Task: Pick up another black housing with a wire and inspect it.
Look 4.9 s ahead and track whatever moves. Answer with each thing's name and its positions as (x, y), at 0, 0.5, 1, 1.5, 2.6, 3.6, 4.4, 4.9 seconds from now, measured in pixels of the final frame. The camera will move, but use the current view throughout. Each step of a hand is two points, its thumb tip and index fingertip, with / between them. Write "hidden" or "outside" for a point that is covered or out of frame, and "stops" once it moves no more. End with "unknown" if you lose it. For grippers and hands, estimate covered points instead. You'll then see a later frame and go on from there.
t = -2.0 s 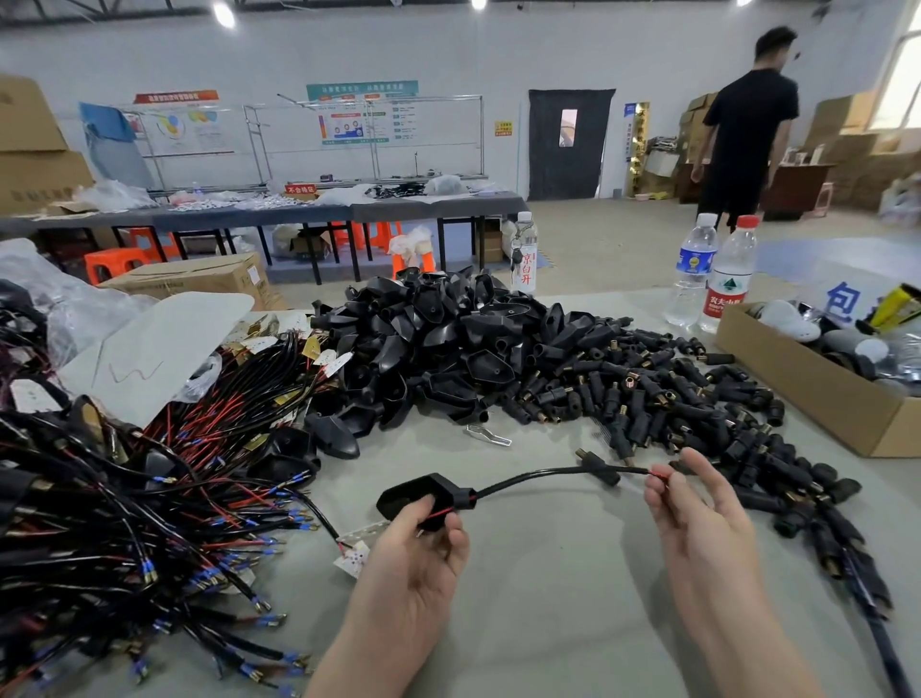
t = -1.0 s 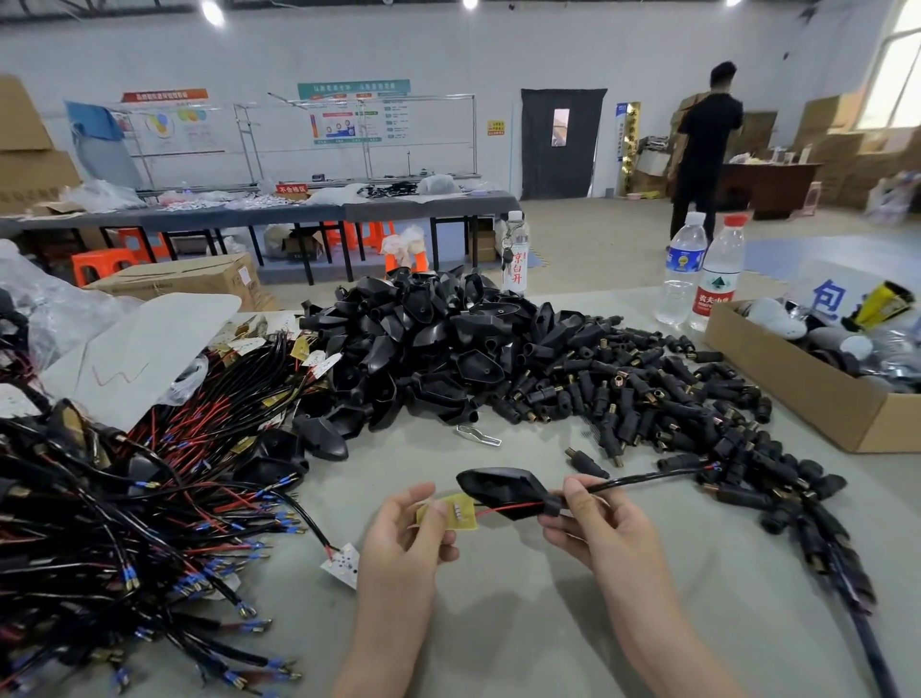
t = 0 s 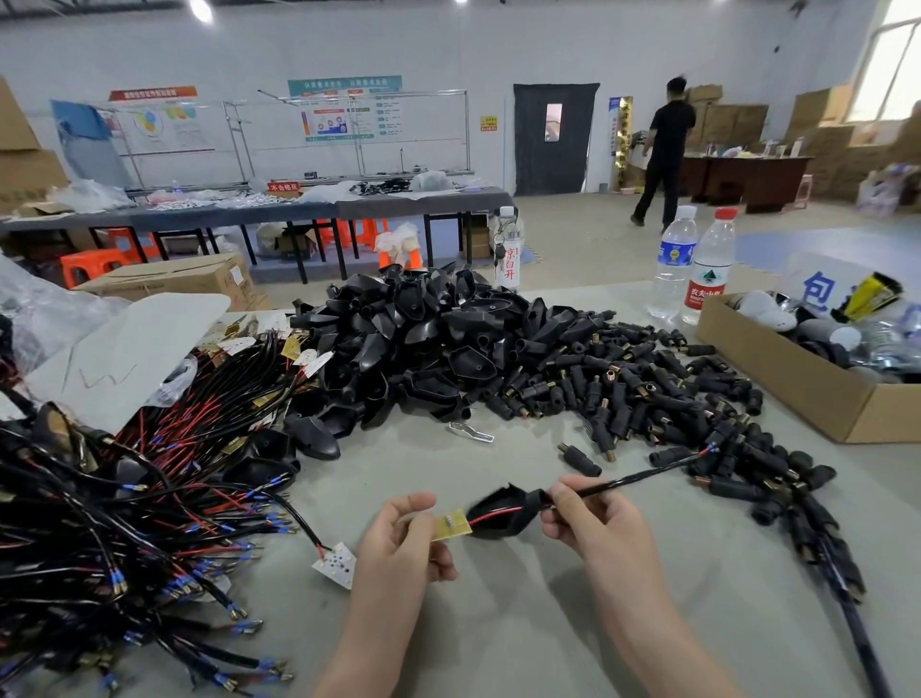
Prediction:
black plastic housing: (504, 512) (481, 515) (469, 518) (471, 523) (457, 509) (469, 516) (378, 504) (385, 505)
black wire with circuit board: (583, 492) (584, 486) (579, 494) (577, 500) (581, 498) (582, 492) (507, 468) (515, 479)
left hand: (423, 523)/(436, 505) (426, 506)/(426, 497) (442, 509)/(442, 502) (437, 504)/(446, 495) (436, 500)/(426, 492) (470, 519)/(463, 495) (366, 497)/(362, 483) (374, 502)/(373, 483)
right hand: (554, 490)/(555, 486) (559, 479)/(555, 478) (525, 508)/(527, 487) (526, 515)/(524, 494) (532, 502)/(533, 486) (529, 501)/(532, 491) (648, 465)/(636, 461) (676, 463)/(665, 457)

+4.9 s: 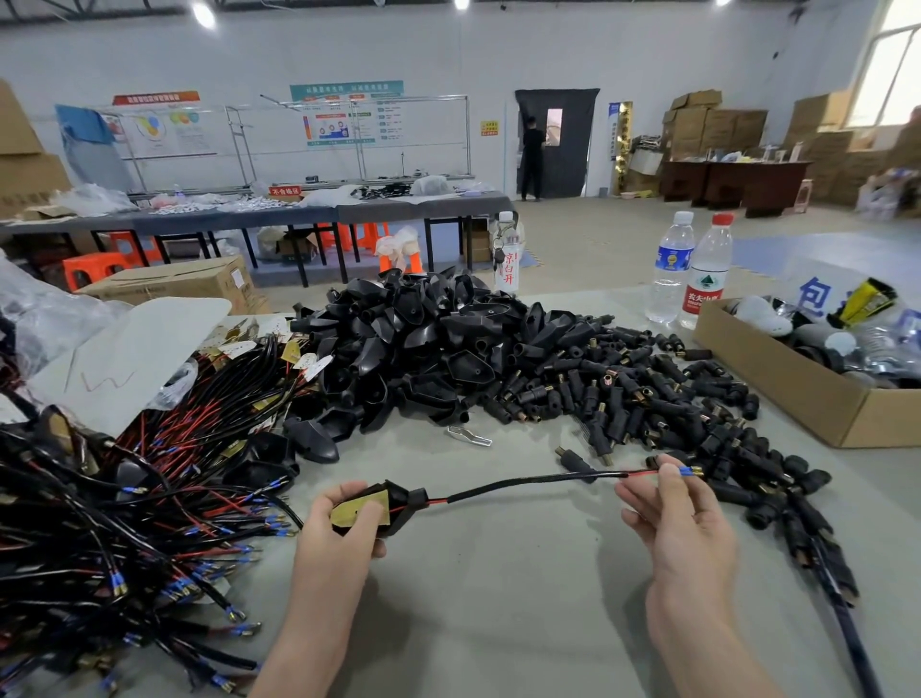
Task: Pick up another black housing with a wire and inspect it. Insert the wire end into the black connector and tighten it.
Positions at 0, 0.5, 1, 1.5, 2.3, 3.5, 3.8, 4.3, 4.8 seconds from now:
black plastic housing: (383, 508) (391, 512) (398, 516) (403, 514) (416, 520) (265, 591) (241, 596) stops
black wire with circuit board: (511, 482) (520, 495) (529, 495) (529, 497) (544, 496) (355, 608) (344, 606) (346, 608) (352, 606)
left hand: (372, 504)/(371, 486) (382, 505)/(383, 489) (387, 512)/(388, 492) (392, 514)/(394, 491) (407, 517)/(408, 495) (466, 517)/(470, 527) (454, 515)/(451, 531) (460, 517)/(455, 549) (472, 523)/(463, 546)
right hand: (670, 467)/(659, 461) (626, 465)/(613, 456) (648, 466)/(643, 466) (641, 469)/(625, 478) (667, 476)/(661, 483) (567, 478)/(560, 459) (579, 475)/(590, 463) (582, 494)/(571, 476) (557, 477)/(519, 483)

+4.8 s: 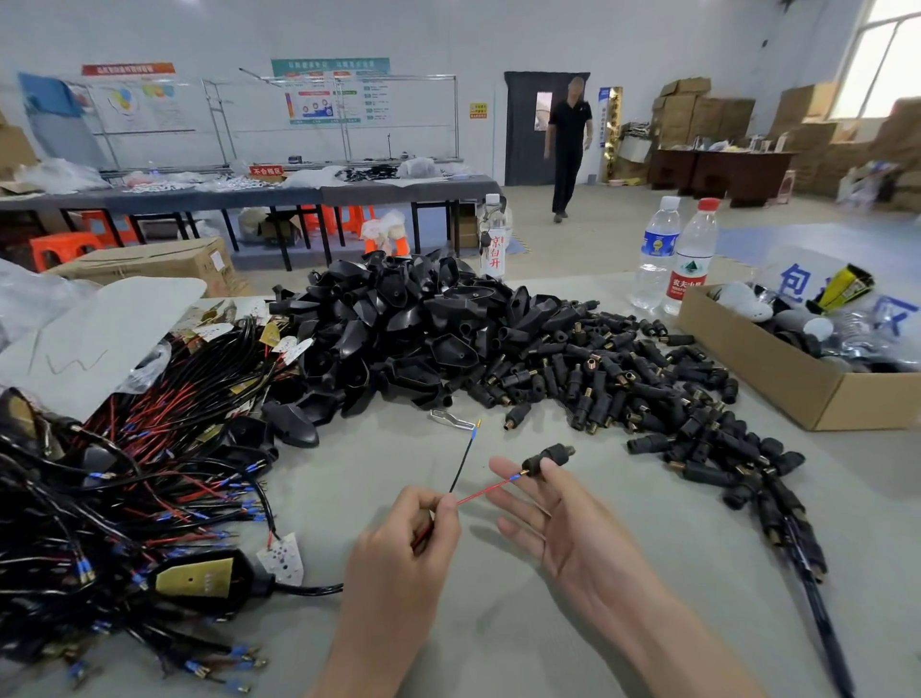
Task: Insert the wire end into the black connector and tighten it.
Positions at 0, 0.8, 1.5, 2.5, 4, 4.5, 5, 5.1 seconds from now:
black plastic housing: (216, 583) (223, 574) (267, 593) (277, 590) (275, 594) (277, 595) (270, 595) (270, 594)
black wire with circuit board: (328, 590) (334, 592) (461, 528) (470, 530) (460, 533) (349, 607) (457, 533) (453, 537)
black cylindrical connector: (547, 461) (502, 500) (514, 498) (518, 497) (500, 502) stops
left hand: (452, 506)/(443, 529) (452, 496)/(460, 493) (453, 520)/(449, 545) (461, 518)/(452, 544) (453, 505)/(459, 523) (470, 502)/(472, 517) (452, 496)/(463, 504) (454, 497)/(467, 505)
right hand: (538, 460)/(501, 466) (518, 476)/(485, 470) (538, 471)/(506, 477) (546, 465)/(508, 471) (532, 469)/(490, 478) (526, 475)/(508, 484) stops

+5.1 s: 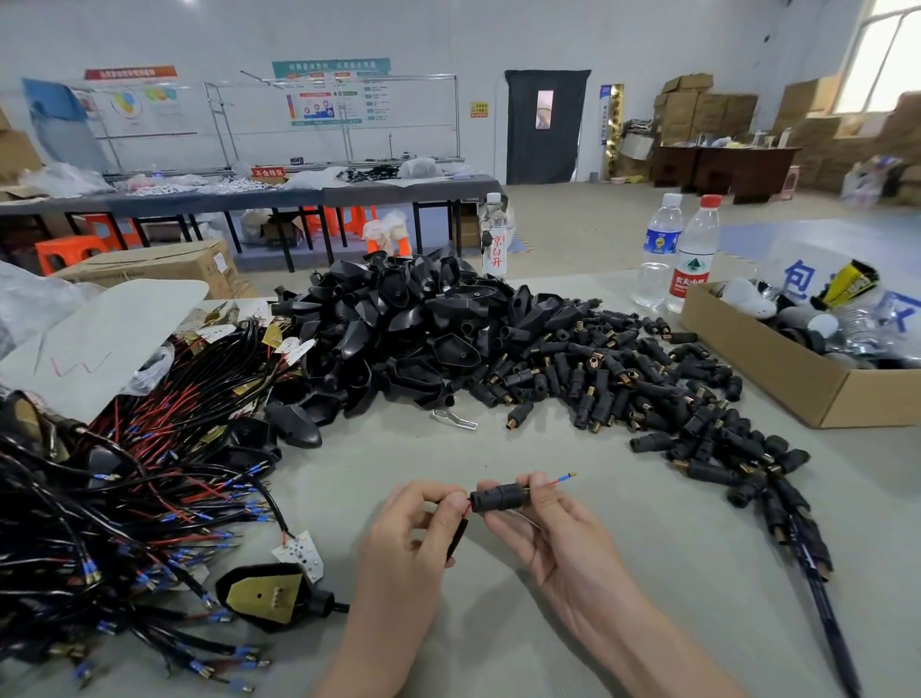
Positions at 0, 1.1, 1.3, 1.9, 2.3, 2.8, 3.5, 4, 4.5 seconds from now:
black plastic housing: (272, 596) (277, 608) (274, 611) (267, 614) (267, 614) (265, 616) (294, 580) (292, 578) (304, 569)
black wire with circuit board: (456, 538) (463, 547) (453, 554) (456, 551) (468, 524) (454, 527) (472, 509) (463, 516) (459, 507)
black cylindrical connector: (499, 498) (495, 504) (495, 499) (490, 502) (505, 497) (485, 504) (515, 483) (503, 497) (502, 493)
left hand: (457, 498)/(470, 506) (462, 506)/(468, 501) (449, 495)/(455, 493) (453, 501)/(454, 507) (491, 516)/(483, 491) (477, 518)/(477, 498) (468, 528)/(469, 522) (465, 525)/(464, 528) (452, 518)/(450, 517)
right hand: (534, 475)/(511, 482) (527, 479)/(504, 489) (530, 477)/(504, 484) (526, 482)/(500, 486) (536, 477)/(508, 470) (537, 467)/(508, 462) (558, 469)/(541, 452) (529, 485)/(511, 478) (530, 479)/(507, 478)

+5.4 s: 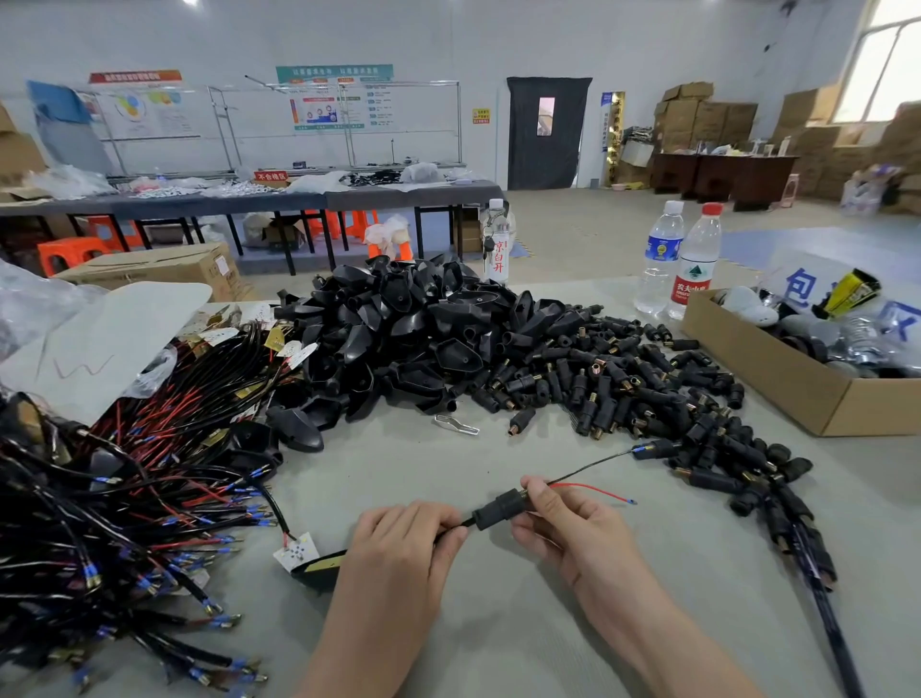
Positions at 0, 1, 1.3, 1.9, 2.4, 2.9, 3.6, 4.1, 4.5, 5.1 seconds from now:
black plastic housing: (319, 571) (337, 553) (361, 547) (404, 535) (425, 537) (430, 527) (441, 529) stops
black wire with circuit board: (466, 522) (527, 492) (540, 489) (555, 487) (544, 480) (570, 474) (583, 472) (593, 483) stops
black cylindrical connector: (501, 508) (470, 515) (464, 519) (456, 520) (471, 521) (499, 506) (504, 508) (510, 507) (515, 508) (496, 509)
left hand: (461, 528)/(456, 533) (450, 531)/(446, 518) (444, 534)/(442, 527) (442, 542)/(442, 528) (460, 542)/(457, 526) (448, 541)/(442, 530) (459, 543)/(464, 524) (465, 549)/(470, 529) (470, 548)/(479, 530) (470, 545)/(469, 530)
right hand: (530, 489)/(511, 496) (552, 474)/(538, 480) (577, 469)/(563, 476) (663, 453)/(650, 458) (496, 512)/(488, 506) (531, 490)/(520, 485) (526, 492)/(526, 486) (532, 492)/(534, 487) (538, 491)/(539, 489) (538, 481)/(531, 490)

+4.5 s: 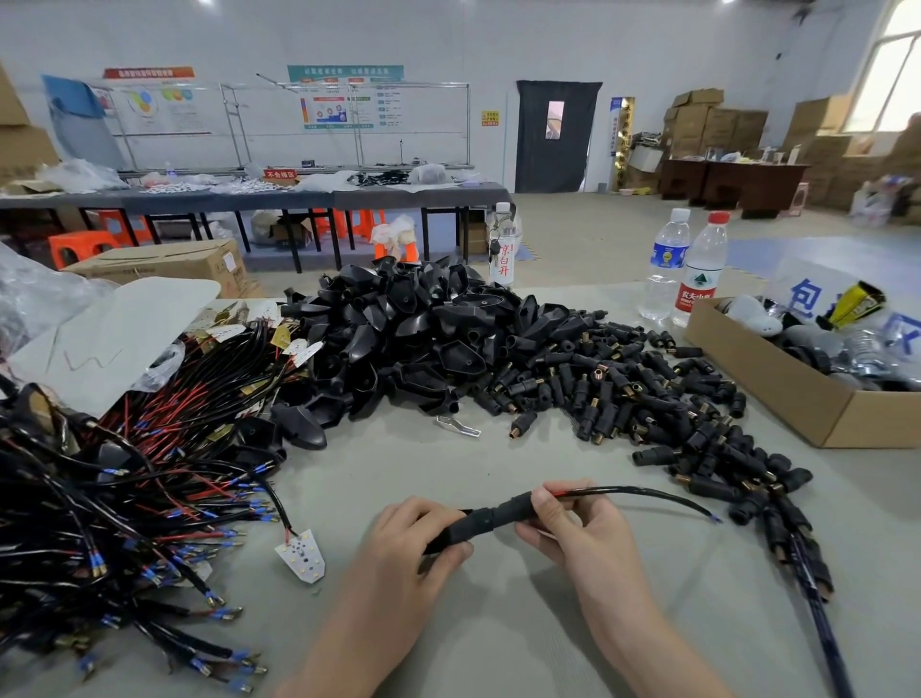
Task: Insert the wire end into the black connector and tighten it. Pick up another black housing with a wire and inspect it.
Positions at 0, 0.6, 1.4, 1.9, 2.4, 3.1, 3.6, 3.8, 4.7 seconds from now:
black plastic housing: (443, 534) (440, 531) (420, 537) (347, 528) hidden hidden hidden hidden hidden
black wire with circuit board: (597, 491) (596, 488) (572, 497) (508, 503) hidden hidden hidden hidden hidden
black cylindrical connector: (514, 509) (495, 510) (459, 525) (386, 517) hidden hidden hidden hidden hidden
black wire with circuit board: hidden hidden hidden hidden hidden hidden (199, 184) (115, 209) (252, 442)
black plastic housing: (299, 426) (299, 426) (299, 426) (299, 426) (299, 426) (299, 426) (299, 426) (299, 426) (460, 459)
left hand: (469, 548)/(478, 530) (468, 545)/(468, 530) (471, 540)/(455, 511) (408, 530)/(391, 509) outside (240, 410)/(231, 399) (171, 218)/(202, 233) (158, 267)/(195, 266) (312, 418)/(339, 417)
right hand: (538, 493)/(538, 492) (537, 483)/(530, 492) (509, 505)/(503, 516) (462, 505)/(445, 509) (322, 511)/(299, 484) (405, 444)/(389, 430) (382, 460)/(364, 447) (344, 444)/(335, 425) (454, 491)/(453, 479)

